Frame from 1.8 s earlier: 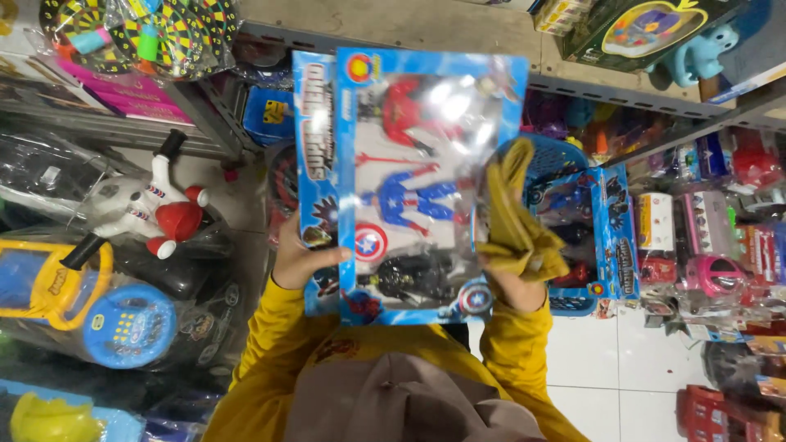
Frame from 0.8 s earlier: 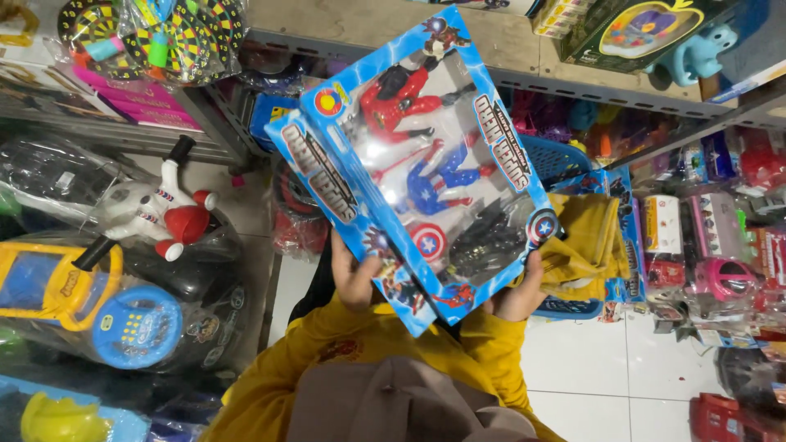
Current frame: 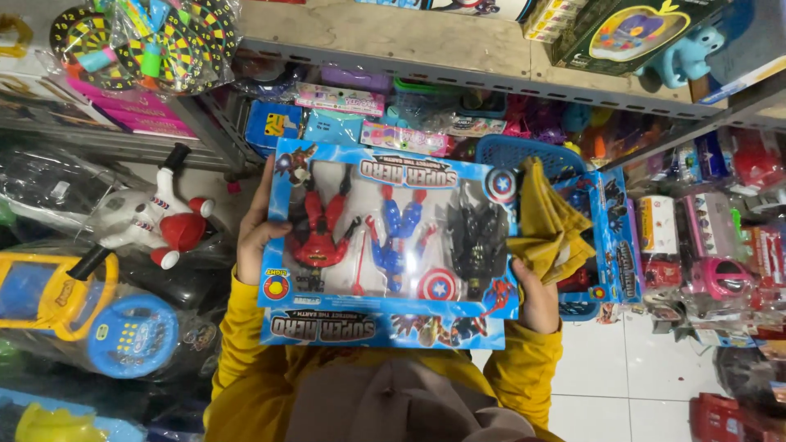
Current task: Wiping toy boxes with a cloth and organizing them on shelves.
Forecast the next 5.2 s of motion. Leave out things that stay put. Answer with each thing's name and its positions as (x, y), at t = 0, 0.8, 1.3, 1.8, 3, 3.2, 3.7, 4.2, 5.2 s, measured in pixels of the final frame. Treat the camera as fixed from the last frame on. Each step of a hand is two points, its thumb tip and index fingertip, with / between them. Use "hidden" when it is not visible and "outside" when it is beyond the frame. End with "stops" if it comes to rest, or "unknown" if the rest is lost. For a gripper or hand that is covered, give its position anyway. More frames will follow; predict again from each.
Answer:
blue Super Hero action figure box: (388, 241) (388, 232) (404, 239) (392, 228) (412, 240) (396, 202) (422, 182) (429, 215) (439, 212)
yellow striped cloth: (549, 227) (536, 231) (568, 207) (549, 232) (571, 215) (562, 230) (569, 214) (570, 193) (537, 203)
left hand: (283, 236)/(276, 157) (281, 228)/(274, 158) (291, 224)/(288, 156) (290, 224)/(289, 157) (295, 233)/(289, 163) (297, 224)/(275, 154) (340, 250)/(311, 197) (348, 260)/(369, 186) (352, 260)/(367, 181)
right hand: (524, 262)/(528, 238) (515, 266)/(520, 239) (528, 255)/(536, 227) (525, 269)/(531, 241) (534, 259)/(534, 236) (539, 259)/(544, 227) (523, 227)/(538, 205) (533, 230)/(556, 203) (513, 245)/(528, 197)

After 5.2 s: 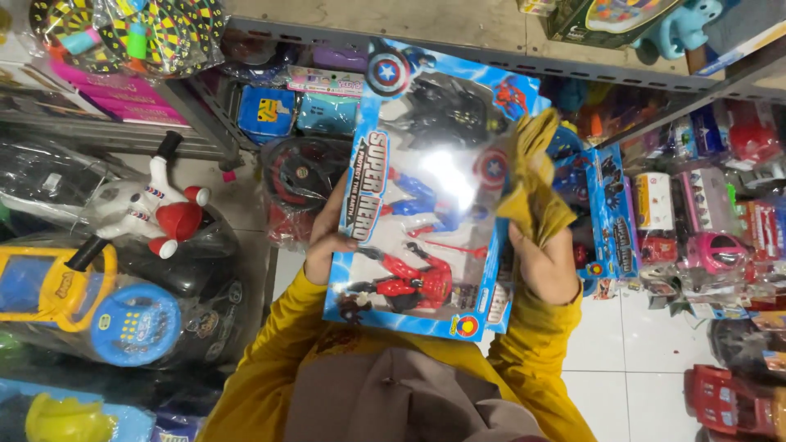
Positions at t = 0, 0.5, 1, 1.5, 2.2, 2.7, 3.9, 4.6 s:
blue Super Hero action figure box: (432, 190) (434, 180) (423, 163) (410, 138) (440, 159) (414, 201) (436, 168) (551, 161)
yellow striped cloth: (536, 178) (527, 179) (508, 220) (507, 221) (614, 208) (578, 229) (576, 243) (631, 276)
left hand: (344, 244)/(357, 161) (344, 243)/(358, 158) (337, 225)/(345, 150) (342, 212)/(338, 138) (305, 209)/(318, 163) (309, 223)/(287, 152) (334, 195)/(295, 136) (386, 172)/(384, 122)
right hand: (510, 223)/(525, 172) (496, 240)/(513, 187) (493, 276)/(497, 216) (495, 276)/(505, 220) (562, 232)/(554, 209) (542, 269)/(550, 248) (552, 256)/(545, 224) (548, 248)/(536, 219)

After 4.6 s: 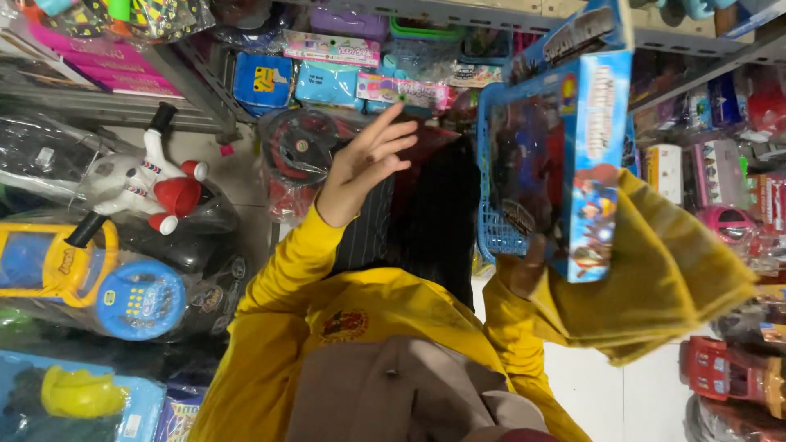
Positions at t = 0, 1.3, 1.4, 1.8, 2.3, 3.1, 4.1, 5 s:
blue Super Hero action figure box: (567, 147) (450, 178) (448, 179) (458, 184) (459, 197) (425, 181) (427, 135) (457, 170)
yellow striped cloth: (645, 273) (464, 177) (502, 158) (427, 165) (414, 138) (541, 144) (427, 207) (418, 183)
left hand: (392, 158)/(390, 102) (339, 203)/(334, 136) (336, 206)/(334, 136) (353, 208)/(351, 140) (355, 217)/(357, 154) (311, 206)/(311, 136) (319, 178)/(299, 100) (348, 204)/(340, 135)
right hand: (560, 241)/(548, 208) (458, 232)/(458, 173) (459, 226)/(462, 169) (432, 215)/(407, 166) (409, 201)/(393, 150) (471, 204)/(495, 154) (420, 251)/(417, 208) (402, 227)/(392, 184)

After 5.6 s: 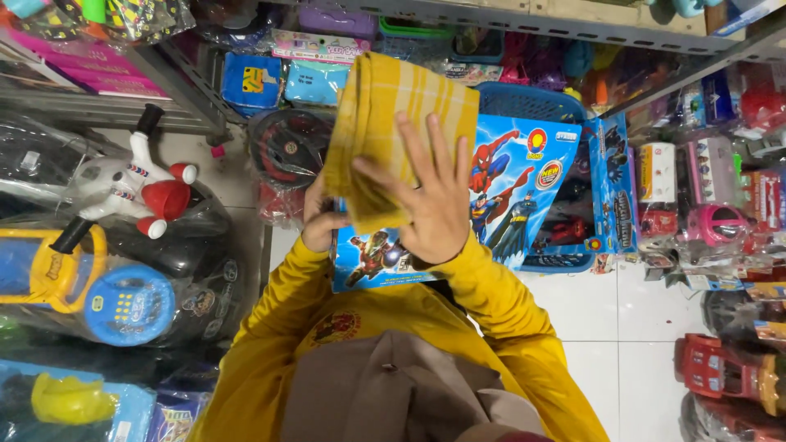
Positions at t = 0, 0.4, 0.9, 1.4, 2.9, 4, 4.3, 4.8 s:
blue Super Hero action figure box: (452, 196) (422, 187) (418, 168) (407, 140) (496, 126) (379, 143) (416, 163) (449, 183)
yellow striped cloth: (399, 133) (479, 142) (467, 184) (467, 183) (628, 239) (430, 190) (468, 156) (459, 136)
left hand: (341, 220)/(340, 150) (313, 214)/(313, 143) (306, 198)/(308, 131) (305, 184)/(304, 116) (372, 144)/(330, 79) (286, 179)/(270, 129) (320, 184)/(316, 140) (348, 197)/(352, 144)
right hand: (394, 201)/(381, 143) (444, 206)/(447, 151) (452, 231)/(449, 187) (429, 244)/(427, 200) (555, 243)/(548, 203) (418, 227)/(433, 184) (430, 220)/(430, 167) (396, 214)/(388, 157)

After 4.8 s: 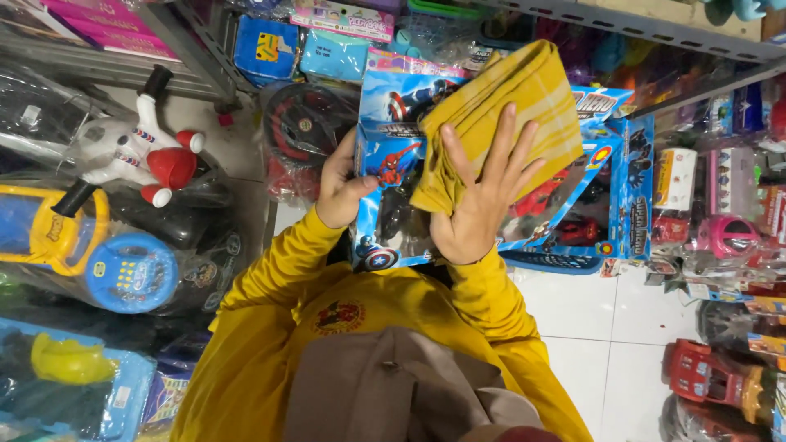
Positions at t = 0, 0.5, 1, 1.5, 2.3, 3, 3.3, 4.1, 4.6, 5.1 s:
blue Super Hero action figure box: (479, 172) (461, 170) (449, 157) (459, 132) (450, 112) (487, 106) (482, 106) (492, 139) (459, 125) (438, 110)
yellow striped cloth: (501, 123) (530, 136) (599, 156) (612, 151) (471, 194) (423, 185) (426, 159) (456, 106) (566, 96) (524, 166)
left hand: (372, 177)/(379, 121) (336, 167)/(336, 95) (313, 150)/(320, 84) (323, 187)/(331, 126) (312, 170)/(321, 127) (346, 165)/(351, 107) (347, 170)/(351, 115) (360, 194)/(373, 140) (334, 194)/(342, 128) (325, 182)/(324, 114)
right hand: (422, 201)/(422, 138) (470, 203)/(472, 152) (563, 184)/(599, 145) (563, 171)/(595, 147) (460, 238)/(462, 192) (402, 238)/(382, 200) (397, 225)/(381, 174) (437, 181)/(411, 126) (517, 160)/(535, 108) (488, 224)/(480, 177)

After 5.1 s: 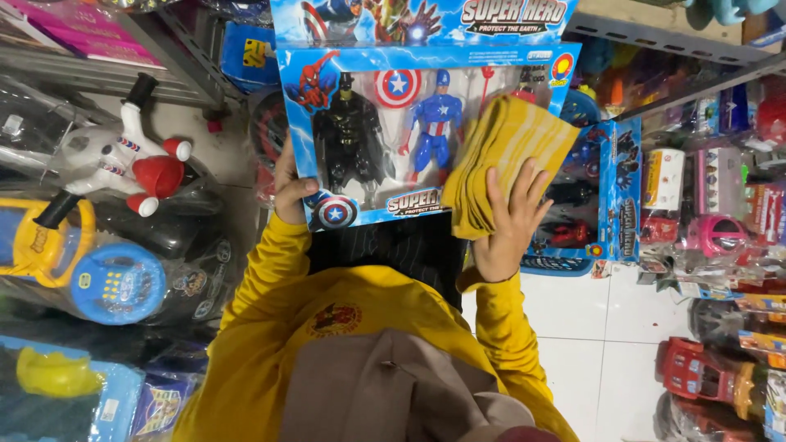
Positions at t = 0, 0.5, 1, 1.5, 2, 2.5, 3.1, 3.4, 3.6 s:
blue Super Hero action figure box: (424, 108) (452, 104) (463, 139) (433, 129) (375, 110) (253, 84) (285, 32) (337, 11) outside
yellow striped cloth: (510, 162) (395, 189) (451, 121) (522, 168) (505, 197) (498, 173) (501, 196) stops
left hand: (312, 181)/(311, 114) (331, 172)/(333, 117) (332, 203)/(342, 134) (302, 203)/(313, 137) (262, 202)/(254, 156) (270, 207)/(218, 179) (351, 159)/(303, 103) (360, 119)/(328, 61) (354, 71)/(315, 7)
right hand: (476, 221)/(467, 174) (398, 230)/(367, 199) (439, 182)/(429, 125) (477, 217)/(474, 178) (503, 209)/(520, 187) (484, 160)/(502, 133) (346, 110)/(345, 36) (363, 74)/(368, 13) (375, 73)/(361, 17)

